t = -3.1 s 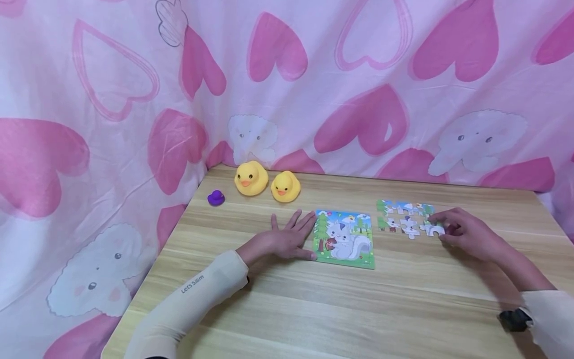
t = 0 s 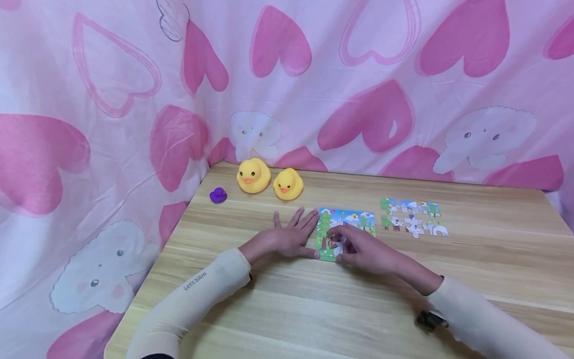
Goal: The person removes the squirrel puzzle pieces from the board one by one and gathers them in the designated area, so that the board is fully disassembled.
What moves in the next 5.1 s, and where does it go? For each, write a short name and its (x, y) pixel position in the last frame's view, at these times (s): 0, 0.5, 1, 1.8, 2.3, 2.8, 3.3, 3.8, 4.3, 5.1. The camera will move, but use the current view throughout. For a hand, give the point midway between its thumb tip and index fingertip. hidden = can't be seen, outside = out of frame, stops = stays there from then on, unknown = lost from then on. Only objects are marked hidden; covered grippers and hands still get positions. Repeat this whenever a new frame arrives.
corner puzzle piece with tree trunk: (327, 250) (328, 248) (330, 247) (334, 243) (360, 242) (393, 240) (396, 244) stops
right hand: (333, 248) (332, 247) (331, 248) (337, 245) (360, 242) (394, 240) (398, 245) (392, 240) (370, 241) (349, 251)

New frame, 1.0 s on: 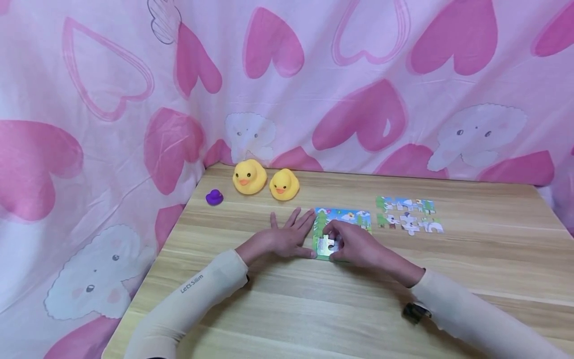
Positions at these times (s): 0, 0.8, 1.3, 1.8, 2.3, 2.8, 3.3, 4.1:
corner puzzle piece with tree trunk: (326, 246) (331, 243) (356, 240) (388, 238) (391, 242) stops
right hand: (328, 247) (334, 244) (356, 241) (390, 238) (393, 243) (388, 238) (366, 239) (346, 250)

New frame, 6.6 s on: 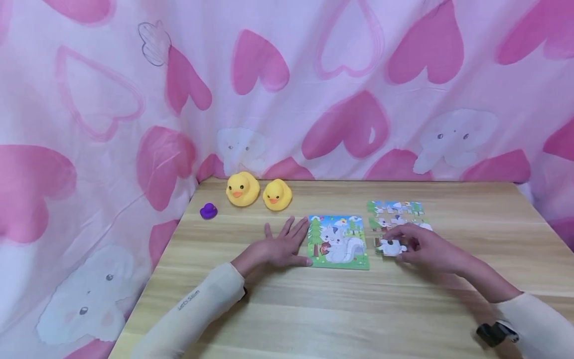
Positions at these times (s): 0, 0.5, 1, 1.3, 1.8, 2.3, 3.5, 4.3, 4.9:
puzzle piece with squirrel body: (391, 247) (408, 244) stops
right hand: (393, 250) (409, 247) (406, 247) (405, 246) (383, 243) (358, 258) stops

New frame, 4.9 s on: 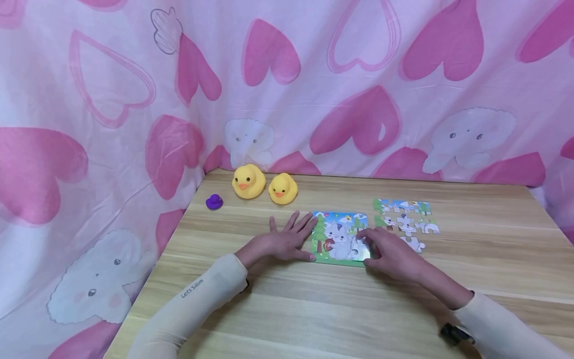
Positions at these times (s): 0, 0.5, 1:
corner puzzle piece with green grass: (363, 250) (392, 247) (429, 247)
right hand: (362, 252) (394, 249) (432, 249)

